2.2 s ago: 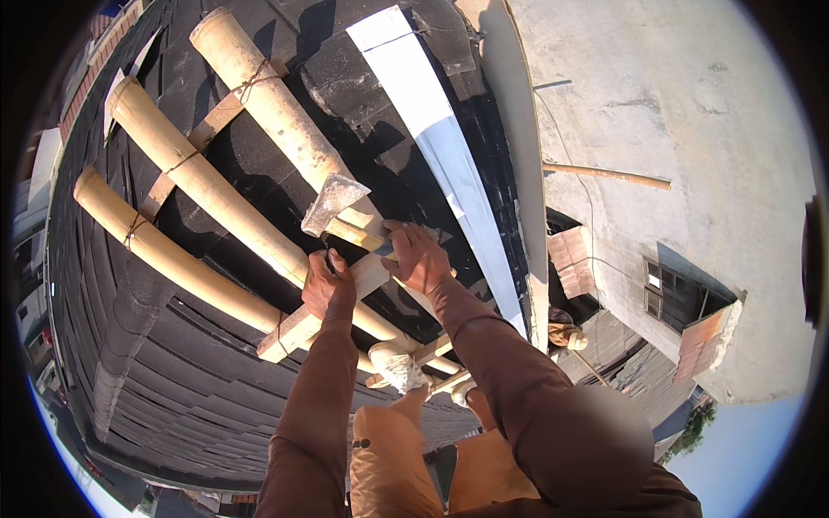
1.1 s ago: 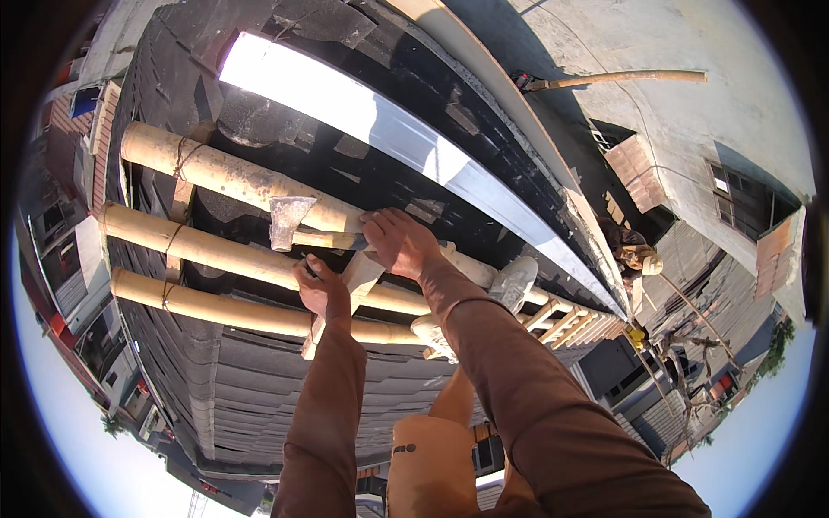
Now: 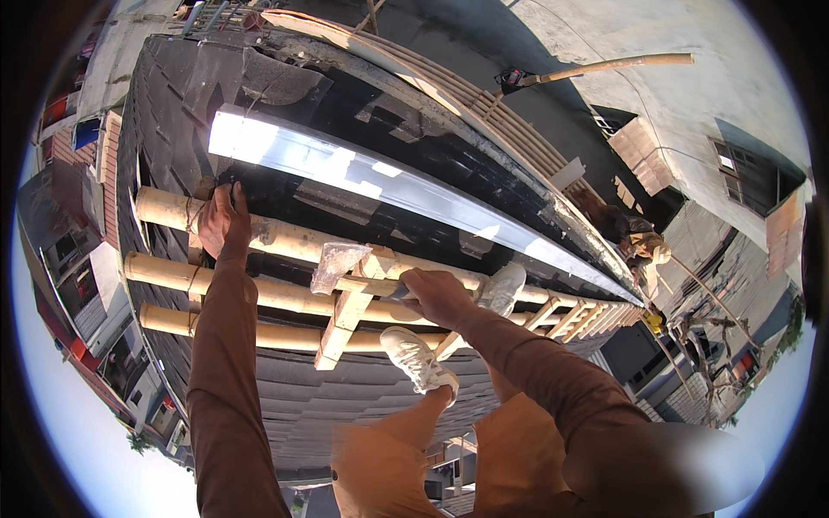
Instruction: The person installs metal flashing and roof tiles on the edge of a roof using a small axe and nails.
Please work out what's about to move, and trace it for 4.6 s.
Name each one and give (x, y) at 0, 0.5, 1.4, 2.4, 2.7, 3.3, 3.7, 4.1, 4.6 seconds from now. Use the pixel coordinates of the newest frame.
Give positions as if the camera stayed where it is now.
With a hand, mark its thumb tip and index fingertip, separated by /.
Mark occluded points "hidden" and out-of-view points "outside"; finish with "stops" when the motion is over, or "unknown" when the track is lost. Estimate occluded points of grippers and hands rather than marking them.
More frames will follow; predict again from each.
small axe with wooden handle: (368, 285) (531, 237) (596, 222) (550, 102) (466, 51) (448, 47) (486, 23) (514, 16) (503, 14)
single nail: hidden hidden outside (376, 59) stops
bunch of nails: (233, 192) (236, 202) outside hidden hidden hidden hidden hidden hidden
left hand: (235, 186)/(227, 190) (241, 191)/(231, 193) outside (383, 61)/(369, 63) (382, 60)/(369, 63) (380, 61)/(367, 63) (383, 62)/(371, 64) stops
right hand: (405, 307)/(407, 284) (519, 280)/(525, 268) (577, 273)/(569, 257) (548, 144)/(546, 140) (483, 75)/(481, 81) (472, 60)/(473, 62) (485, 52)/(484, 55) (502, 46)/(499, 50) (500, 48)/(496, 49)

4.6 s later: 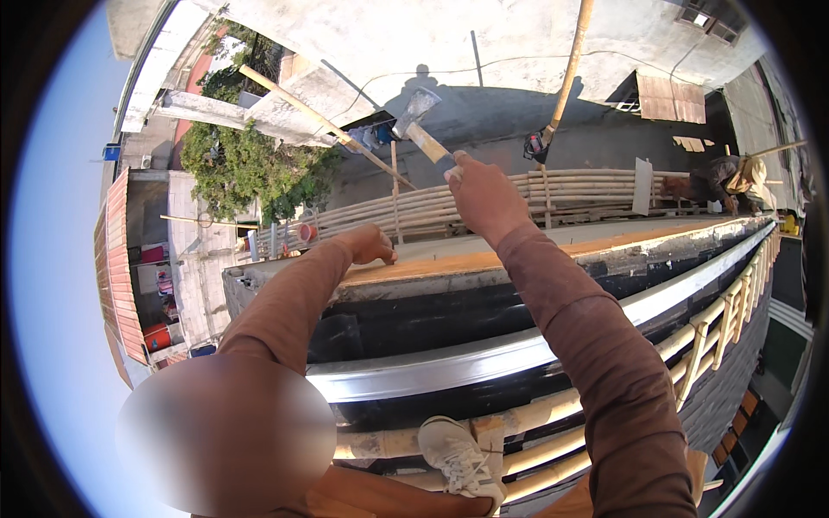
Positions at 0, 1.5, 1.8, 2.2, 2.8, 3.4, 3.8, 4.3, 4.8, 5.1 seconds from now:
small axe with wooden handle: (430, 145) (413, 229) (445, 103) (435, 155) (413, 233) (409, 221) (508, 261) (510, 350) (548, 258) (533, 325)
left hand: (398, 258)/(388, 262) (367, 273)/(364, 270) (372, 269)/(368, 266) (367, 272)/(365, 269) (352, 272)/(360, 264) (343, 260)/(348, 262) (412, 254)/(399, 247) (414, 263)/(411, 248) (417, 357)/(429, 382) (423, 358)/(468, 368)
right hand: (456, 180)/(458, 179) (437, 232)/(446, 219) (462, 143)/(470, 133) (463, 175)/(469, 172) (440, 231)/(450, 225) (441, 226)/(443, 223) (567, 340)/(565, 297) (554, 412)/(555, 368) (525, 383)/(535, 341) (497, 446)/(511, 379)

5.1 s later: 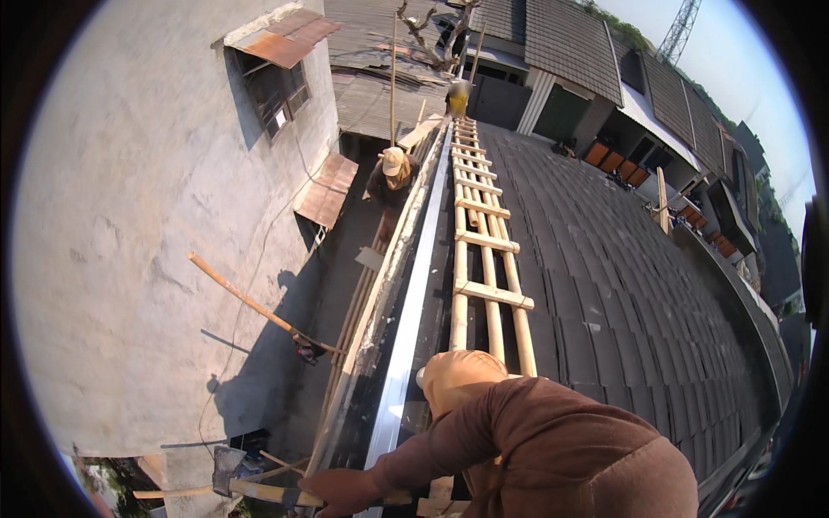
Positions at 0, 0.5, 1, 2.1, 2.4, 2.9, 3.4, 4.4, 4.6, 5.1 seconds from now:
small axe with wooden handle: (266, 492) (238, 510) (219, 491) (270, 506) (255, 441) (263, 440) outside (375, 486) stops
left hand: outside/(292, 513) (309, 474)/(314, 462) (310, 459)/(317, 449) (308, 503)/(304, 484) (316, 491)/(328, 485) outside outside outside outside outside
right hand: outside/(296, 504) outside/(299, 509) outside/(287, 506) (328, 514)/(313, 494) (302, 472)/(298, 457) (311, 472)/(305, 460) (375, 514)/(363, 498) (408, 488)/(404, 473) (405, 490)/(403, 474) (409, 494)/(403, 479)

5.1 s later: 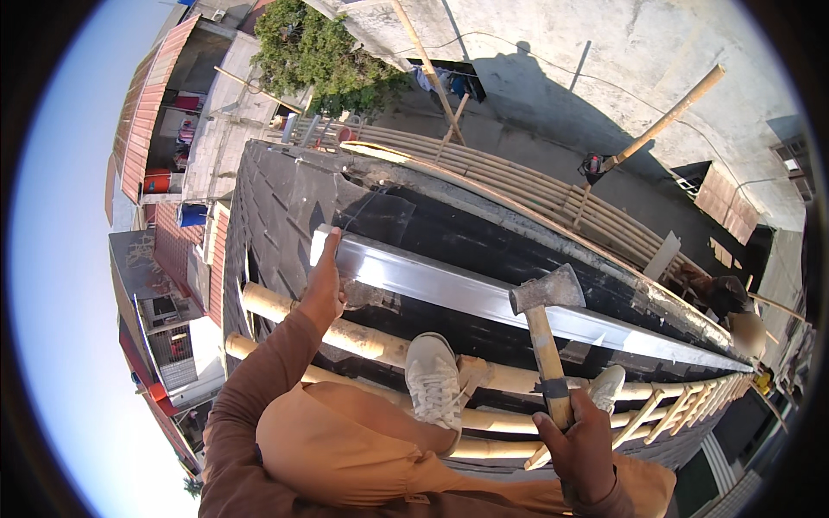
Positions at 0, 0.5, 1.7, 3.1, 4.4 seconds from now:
small axe with wooden handle: (547, 352) (541, 351) (528, 354) (519, 326) (488, 361)
left hand: (335, 229)/(346, 249) (335, 226)/(343, 242) (326, 222)/(337, 241) (545, 389)/(535, 399) (409, 295)/(409, 304)
right hand: (538, 420)/(557, 409) (534, 422)/(558, 412) (527, 418)/(551, 410) (512, 396)/(531, 383) (498, 430)/(521, 408)

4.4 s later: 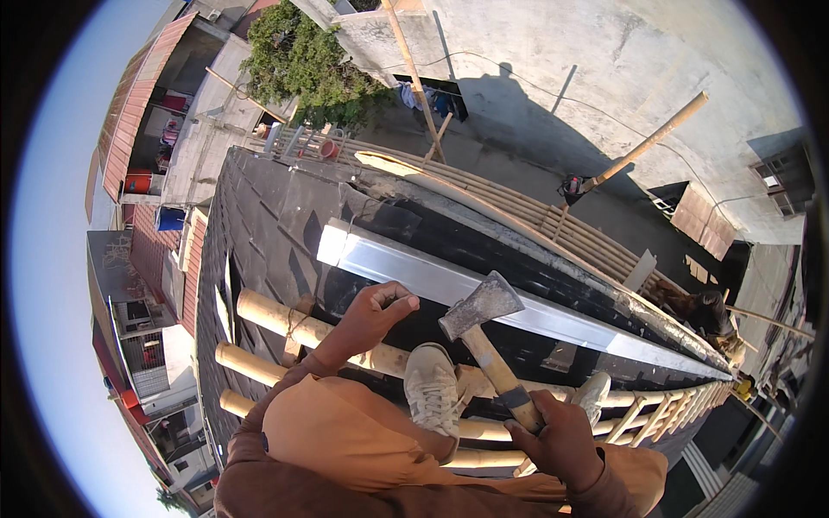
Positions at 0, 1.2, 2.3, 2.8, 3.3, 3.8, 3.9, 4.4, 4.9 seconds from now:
small axe with wooden handle: (492, 363) (530, 300) (242, 349) (295, 388) (319, 366) (324, 367) (323, 370) (303, 354) (303, 354)
bunch of nails: (386, 302) (403, 329) hidden hidden hidden hidden hidden hidden hidden
left hand: (414, 301)/(412, 310) (405, 309)/(415, 325) (243, 327)/(263, 343) (280, 368)/(296, 382) (299, 353)/(301, 364) (320, 361)/(328, 382) (318, 366)/(319, 384) (306, 294)/(308, 317) (370, 161)/(356, 171)
right hand: (506, 428)/(525, 406) (543, 369)/(554, 340) (353, 376)/(328, 324) (486, 355)/(476, 315) (460, 341)/(460, 313) (450, 299)/(449, 279) (446, 298)/(442, 278) (440, 244)/(440, 230) (388, 228)/(371, 204)

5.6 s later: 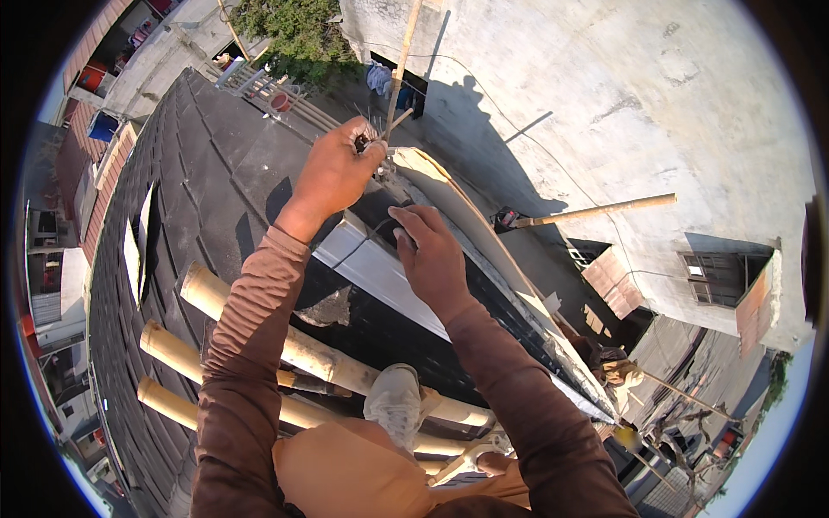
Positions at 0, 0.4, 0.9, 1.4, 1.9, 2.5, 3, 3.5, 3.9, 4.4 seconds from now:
bunch of nails: (361, 142) (411, 172) hidden hidden hidden hidden hidden hidden hidden hidden
thin tie wire: (363, 242) (434, 156) (441, 219) (432, 199) (431, 270) (439, 289) (456, 296) (455, 311) (414, 213) (415, 211)
left hand: (382, 148)/(371, 149) (439, 176)/(420, 171) (406, 215)/(403, 206) (407, 214)/(401, 208) (408, 213)/(403, 206) (411, 211)/(408, 203) (411, 213)/(407, 203) (407, 218)/(405, 212) stops
right hand: (397, 237)/(395, 212) (426, 195)/(427, 186) (463, 220)/(452, 212) (443, 185)/(441, 184) (464, 292)/(438, 270) (427, 226)/(435, 238) (461, 232)/(466, 234) (419, 253)/(421, 256) (430, 210)/(431, 213) (441, 199)/(444, 195)

